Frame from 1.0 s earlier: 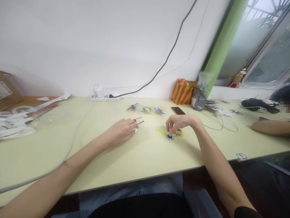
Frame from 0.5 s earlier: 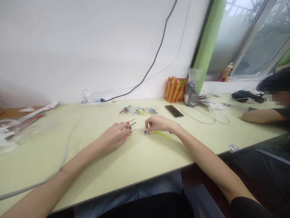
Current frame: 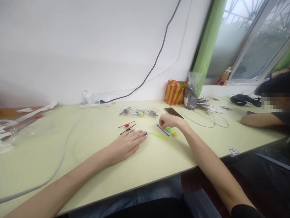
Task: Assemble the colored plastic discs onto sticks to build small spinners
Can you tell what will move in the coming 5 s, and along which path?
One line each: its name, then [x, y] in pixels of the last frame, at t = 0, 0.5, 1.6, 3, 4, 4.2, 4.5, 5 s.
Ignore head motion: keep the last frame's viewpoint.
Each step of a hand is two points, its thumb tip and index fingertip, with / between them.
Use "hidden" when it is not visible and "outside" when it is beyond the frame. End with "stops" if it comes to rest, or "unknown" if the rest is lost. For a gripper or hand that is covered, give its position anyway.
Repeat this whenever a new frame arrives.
blue plastic disc: [146, 134] [140, 139] [139, 140] stops
blue plastic stick: [163, 130] [153, 129] [134, 138] [134, 141] stops
left hand: [139, 146]/[149, 138] [133, 142]/[143, 139] [130, 137]/[134, 139] [135, 143]/[138, 143] [132, 141]/[139, 140] [132, 141]/[137, 141] [133, 141]/[132, 143] [134, 139]/[130, 144]
right hand: [163, 130]/[162, 129] [156, 128]/[155, 129] [144, 138]/[142, 140] [145, 139]/[145, 140] [147, 136]/[150, 138] [147, 137]/[150, 139] [146, 137]/[149, 139] [142, 137]/[151, 139]

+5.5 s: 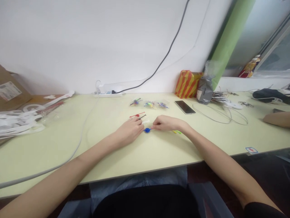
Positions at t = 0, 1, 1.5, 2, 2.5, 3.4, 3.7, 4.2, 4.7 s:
blue plastic disc: [147, 130] [152, 123] [155, 116] stops
blue plastic stick: [147, 130] [150, 123] [153, 116] stops
green plastic disc: hidden hidden hidden [179, 120] [168, 115] [166, 115] [149, 126] [147, 133] [148, 133]
green plastic stick: [177, 132] [177, 132] [177, 132] [177, 132] [177, 132] [177, 132] [174, 131] [171, 129] [173, 122]
left hand: [144, 129]/[140, 133] [141, 125]/[146, 122] [141, 127]/[149, 122] [141, 129]/[148, 127] [140, 126]/[147, 126] [137, 123]/[145, 123] [140, 123]/[147, 124] [144, 131]/[150, 134] [147, 135]/[148, 135]
right hand: [152, 128]/[161, 128] [156, 119]/[163, 122] [157, 114]/[159, 116] [179, 124]/[179, 121] [169, 119]/[169, 119] [162, 118]/[166, 118] [147, 129]/[152, 127] [170, 130]/[172, 127] [169, 122]/[171, 122]

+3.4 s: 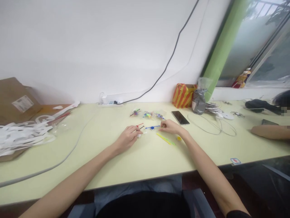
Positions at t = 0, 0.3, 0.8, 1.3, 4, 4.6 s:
green plastic disc: [163, 126] [147, 137] [145, 145] stops
green plastic stick: [165, 139] [166, 140] [167, 140] [168, 134] hidden [145, 136]
left hand: [136, 135]/[144, 135] [139, 136]/[145, 136] [142, 143]/[148, 146] [145, 147]/[147, 146] [143, 138]/[141, 141] [141, 138]/[144, 136]
right hand: [159, 130]/[163, 129] [146, 141]/[150, 138] [166, 141]/[168, 138] [165, 134]/[167, 134] [143, 138]/[142, 138] [148, 134]/[152, 138]

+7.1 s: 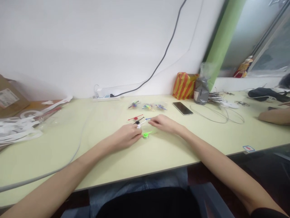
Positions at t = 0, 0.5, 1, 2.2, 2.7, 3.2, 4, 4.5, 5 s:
blue plastic stick: [148, 119] [148, 119] [153, 113] [151, 120] [151, 120] [151, 120] hidden hidden hidden
green plastic disc: [145, 135] [142, 131] [143, 127] [139, 125] stops
green plastic stick: [148, 133] [145, 129] [146, 126] hidden hidden hidden hidden hidden hidden
yellow plastic disc: hidden hidden hidden [149, 135] [146, 138] [144, 131] stops
yellow plastic stick: hidden [165, 127] [165, 127] hidden [164, 127] [147, 117] [144, 127] [150, 130] [149, 130]
left hand: [142, 134]/[135, 140] [140, 131]/[134, 135] [141, 131]/[144, 133] [139, 131]/[146, 131] [145, 138]/[149, 138] [143, 129]/[140, 129] [140, 128]/[142, 129] [142, 129]/[146, 132] [142, 129]/[146, 132]
right hand: [150, 122]/[157, 126] [156, 118]/[152, 115] [156, 115]/[154, 116] [152, 140]/[148, 138] [166, 127]/[166, 127] [151, 118]/[150, 118] [146, 129]/[145, 130] [148, 130]/[147, 132] [147, 130]/[147, 132]

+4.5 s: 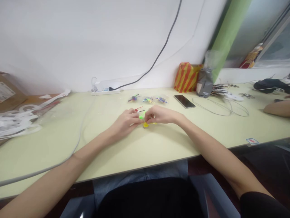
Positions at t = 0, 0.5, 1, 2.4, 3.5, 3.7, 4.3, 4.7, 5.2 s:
yellow plastic stick: [150, 123] [149, 124] [147, 123] [144, 124] [144, 128] stops
clear plastic bag: hidden hidden hidden [126, 103] [117, 98] [121, 100] [128, 102] [127, 108] [134, 114]
left hand: [142, 123]/[146, 125] [142, 123]/[146, 125] [140, 123]/[145, 125] [125, 110]/[130, 105] [114, 104]/[117, 103] [116, 105]/[121, 105] [117, 105]/[123, 106] [119, 107]/[128, 105] [130, 113]/[141, 107]
right hand: [148, 123]/[147, 125] [147, 123]/[148, 125] [146, 121]/[151, 125] [144, 124]/[148, 126] [141, 116]/[133, 99] [143, 113]/[137, 96] [144, 112]/[136, 104] [139, 116]/[126, 111] [137, 122]/[127, 120]

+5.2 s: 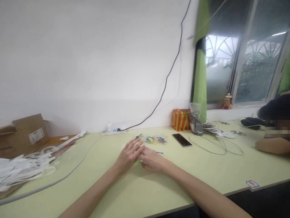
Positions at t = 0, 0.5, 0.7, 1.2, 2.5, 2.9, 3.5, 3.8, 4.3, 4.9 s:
blue plastic disc: hidden hidden hidden hidden [154, 154] [154, 154] [154, 154] [154, 154] [155, 152] [137, 148]
blue plastic stick: [159, 153] [159, 153] [159, 153] [159, 153] [159, 153] [159, 153] [159, 153] [152, 155] [150, 154] [120, 157]
clear plastic bag: [141, 154] [142, 157] [145, 165] [144, 164] [138, 162] [142, 166] [130, 145] [131, 144] [132, 145] [134, 148]
left hand: [138, 153]/[147, 147] [130, 151]/[142, 142] [136, 156]/[150, 148] [131, 157]/[145, 146] [133, 167]/[147, 149] [135, 171]/[149, 152] [122, 151]/[127, 135] [125, 150]/[127, 135] [125, 150]/[127, 135] [134, 152]/[134, 137]
right hand: [143, 161]/[135, 159] [140, 160]/[129, 159] [140, 163]/[134, 160] [138, 166]/[130, 162] [136, 168]/[130, 167] [131, 167]/[126, 164] [156, 145]/[155, 147] [160, 155]/[161, 156] [162, 153]/[160, 155] [143, 148]/[140, 150]

